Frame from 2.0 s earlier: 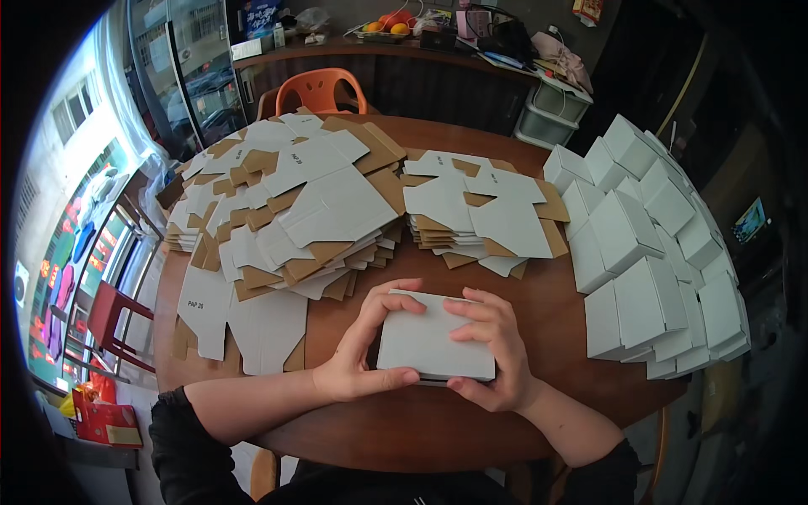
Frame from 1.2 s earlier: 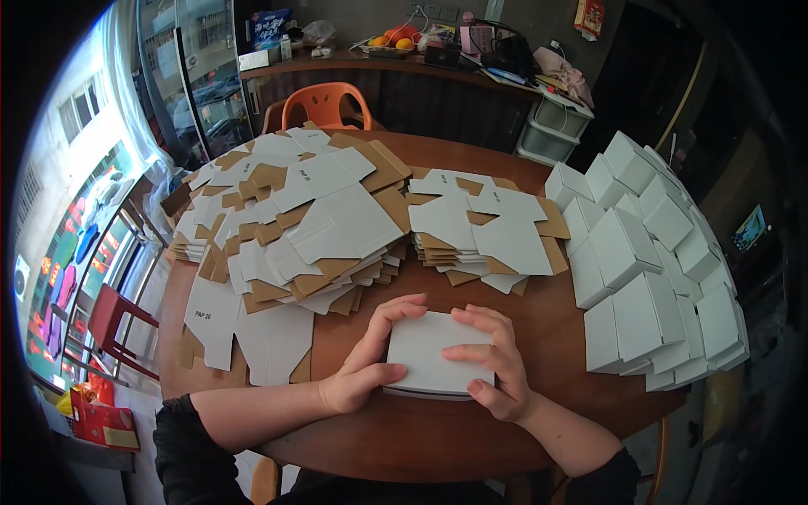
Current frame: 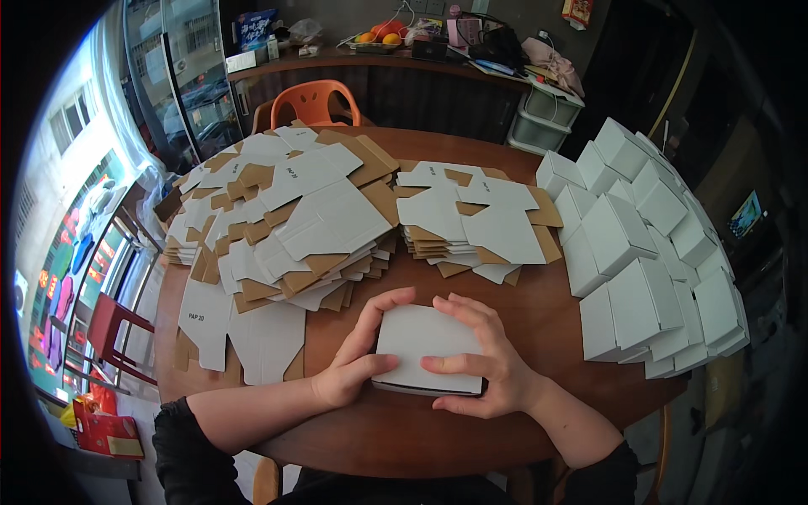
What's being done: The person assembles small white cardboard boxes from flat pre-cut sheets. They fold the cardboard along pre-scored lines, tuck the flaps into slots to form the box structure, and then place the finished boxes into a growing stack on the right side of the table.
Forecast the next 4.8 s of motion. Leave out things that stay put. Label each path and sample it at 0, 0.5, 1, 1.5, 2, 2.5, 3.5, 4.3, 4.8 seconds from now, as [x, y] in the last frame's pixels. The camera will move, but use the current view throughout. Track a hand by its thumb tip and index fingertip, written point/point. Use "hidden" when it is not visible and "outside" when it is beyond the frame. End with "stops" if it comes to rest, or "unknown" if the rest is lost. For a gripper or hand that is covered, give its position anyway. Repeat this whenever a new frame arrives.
small white cardboard box: [429, 350] [501, 162] [573, 165] [590, 175] [583, 186] stops
white and brown pre-cut cardboard box sheet: [499, 221] [499, 221] [499, 221] [499, 221] [492, 215] [391, 325] [436, 356] [428, 381] [430, 343]
left hand: [391, 364]/[409, 294] [382, 324]/[381, 275] [396, 326]/[397, 281] [405, 324]/[403, 281] [402, 321]/[399, 281] [351, 290]/[398, 288] [395, 311]/[418, 312] [408, 332]/[426, 335] [382, 299]/[404, 302]
right hand: [437, 400]/[424, 366] [508, 171]/[531, 144] [562, 171]/[570, 158] [579, 176]/[582, 171] [519, 267]/[513, 232] [524, 320]/[509, 312] [559, 273]/[554, 244] [479, 324]/[480, 296] [501, 309]/[484, 326]

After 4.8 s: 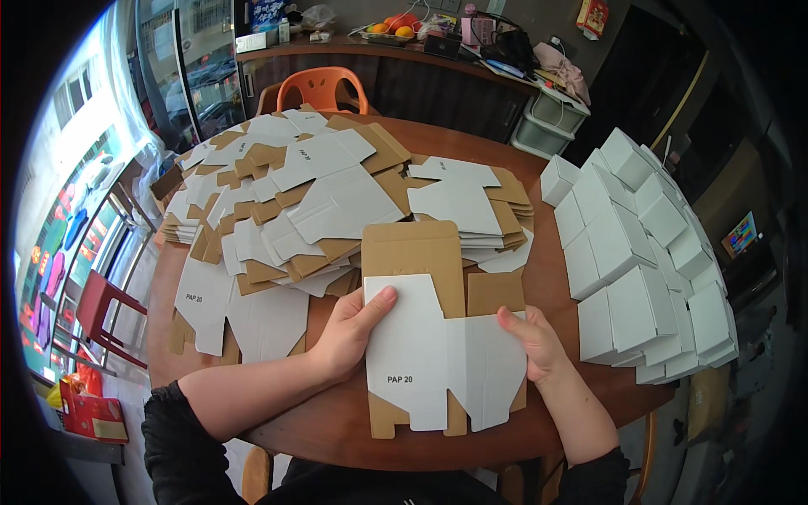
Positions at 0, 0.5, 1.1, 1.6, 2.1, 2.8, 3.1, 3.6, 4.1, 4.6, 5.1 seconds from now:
white and brown pre-cut cardboard box sheet: [442, 335] [440, 322] [460, 291] [462, 270] [461, 270] [456, 264] [454, 264] [456, 294] [457, 291] [451, 295] [444, 288]
left hand: [389, 289]/[409, 293] [371, 276]/[399, 282] [387, 296]/[410, 304] [378, 289]/[403, 294] [379, 290]/[405, 294] [406, 318]/[406, 288] [413, 333]/[367, 254] [395, 368]/[421, 295] [389, 324]/[420, 324] [376, 296]/[411, 306] [372, 288]/[406, 291]
right hand: [505, 305]/[487, 322] [512, 289]/[486, 302] [528, 277]/[496, 298] [530, 286]/[505, 313] [540, 295]/[513, 320] [531, 290]/[511, 297] [528, 289]/[515, 264] [534, 351]/[515, 270] [502, 307]/[494, 282] [523, 287]/[485, 292] [522, 293]/[489, 302]

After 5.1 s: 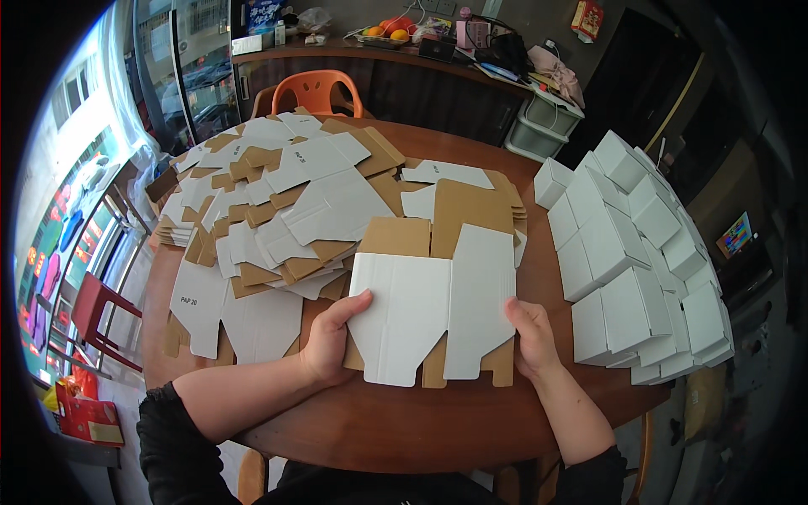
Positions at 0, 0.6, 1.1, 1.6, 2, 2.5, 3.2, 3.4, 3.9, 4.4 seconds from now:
white and brown pre-cut cardboard box sheet: [438, 290] [438, 291] [440, 294] [455, 332] [454, 342] [456, 385] [453, 385] [457, 353] [451, 310] [432, 299]
left hand: [367, 291]/[400, 294] [368, 289]/[400, 293] [371, 293]/[402, 297] [391, 315]/[416, 329] [396, 321]/[421, 338] [423, 367]/[432, 374] [418, 363]/[430, 374] [409, 340]/[428, 348] [396, 316]/[418, 320] [388, 309]/[401, 286]
right hand: [517, 296]/[483, 305] [497, 317]/[474, 325] [503, 309]/[480, 320] [543, 274]/[503, 274] [544, 269]/[520, 267] [504, 320]/[502, 304] [492, 329]/[491, 327] [514, 297]/[531, 259] [522, 286]/[504, 283] [526, 287]/[519, 271]

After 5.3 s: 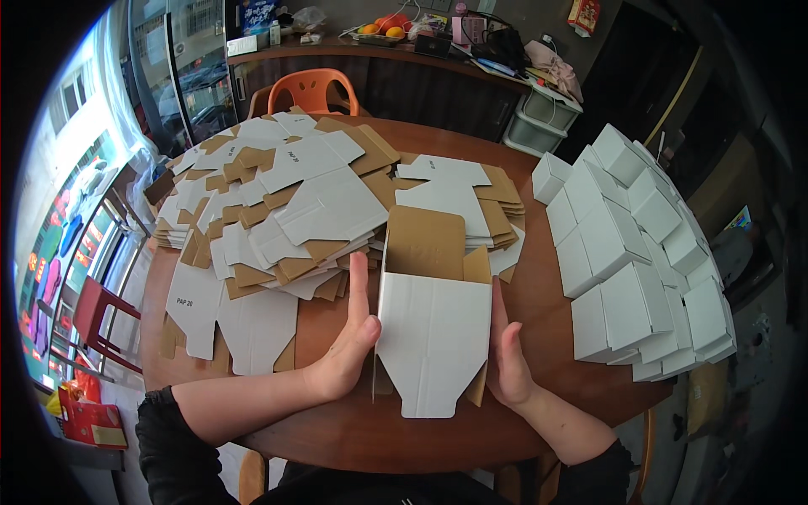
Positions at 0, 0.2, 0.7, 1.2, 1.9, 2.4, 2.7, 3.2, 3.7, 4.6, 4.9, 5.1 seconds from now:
white and brown pre-cut cardboard box sheet: [434, 313] [436, 317] [437, 346] [433, 350] [438, 350] [433, 351] [457, 365] [453, 380] [451, 387] [448, 378] [446, 375] [437, 368]
left hand: [378, 322]/[350, 256] [385, 331]/[363, 265] [399, 387]/[367, 306] [385, 362]/[362, 299] [400, 372]/[373, 302] [391, 370]/[374, 303] [406, 431]/[388, 322] [397, 468]/[397, 374] [393, 470]/[399, 399] [396, 452]/[400, 377] [397, 445]/[400, 365] [398, 412]/[393, 330]
right hand: [518, 323]/[484, 282] [505, 338]/[471, 297] [524, 377]/[473, 324] [489, 368]/[476, 319] [503, 356]/[471, 313] [483, 368]/[452, 327] [521, 431]/[482, 325] [515, 459]/[524, 370] [497, 468]/[500, 399] [498, 445]/[490, 377] [499, 435]/[489, 362] [496, 399]/[481, 329]

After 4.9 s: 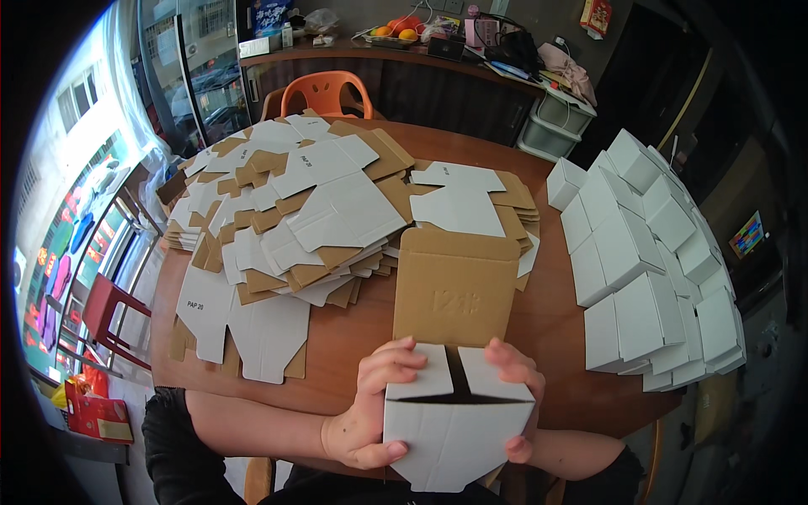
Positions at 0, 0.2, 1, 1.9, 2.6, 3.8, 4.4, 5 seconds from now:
white and brown pre-cut cardboard box sheet: [457, 385] [448, 377] [437, 386] [431, 412] [433, 405] [433, 408] [432, 408] [443, 406]
left hand: [405, 453]/[411, 374] [407, 421]/[405, 338] [390, 364]/[389, 315] [390, 362]/[407, 349] [391, 358]/[410, 344] [393, 358]/[407, 360] [402, 358]/[409, 362] [413, 369]/[401, 306]
right hand: [507, 446]/[500, 373] [506, 410]/[493, 339] [494, 391]/[495, 326] [478, 380]/[462, 354] [478, 371]/[459, 350] [489, 373]/[462, 364] [488, 362]/[460, 361] [499, 371]/[481, 362]

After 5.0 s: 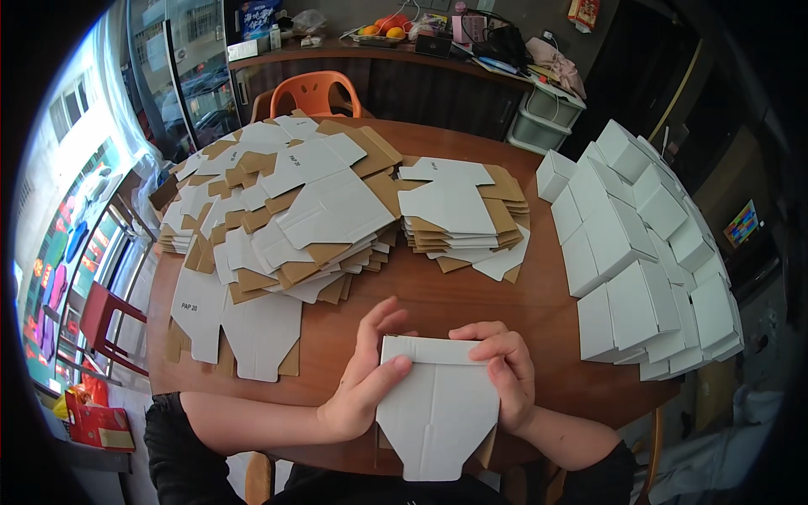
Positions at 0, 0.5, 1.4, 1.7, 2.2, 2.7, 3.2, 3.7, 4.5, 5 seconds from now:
white and brown pre-cut cardboard box sheet: [437, 400] [440, 399] [448, 403] [450, 403] [446, 406] [439, 383] [441, 386] [432, 386] [428, 388] [420, 375]
left hand: [404, 363]/[391, 301] [419, 409]/[401, 308] [432, 438]/[398, 310] [433, 444]/[398, 314] [433, 434]/[419, 342] [405, 383]/[400, 335] [410, 390]/[405, 345] [393, 377]/[394, 333] [390, 376]/[394, 354] [364, 315]/[386, 309]
right hand: [492, 362]/[473, 355] [462, 401]/[458, 373] [487, 383]/[480, 361] [490, 380]/[485, 364] [484, 387]/[476, 377] [506, 344]/[505, 334] [503, 350]/[512, 354] [495, 354]/[496, 339] [489, 360]/[485, 352] [476, 441]/[476, 320]

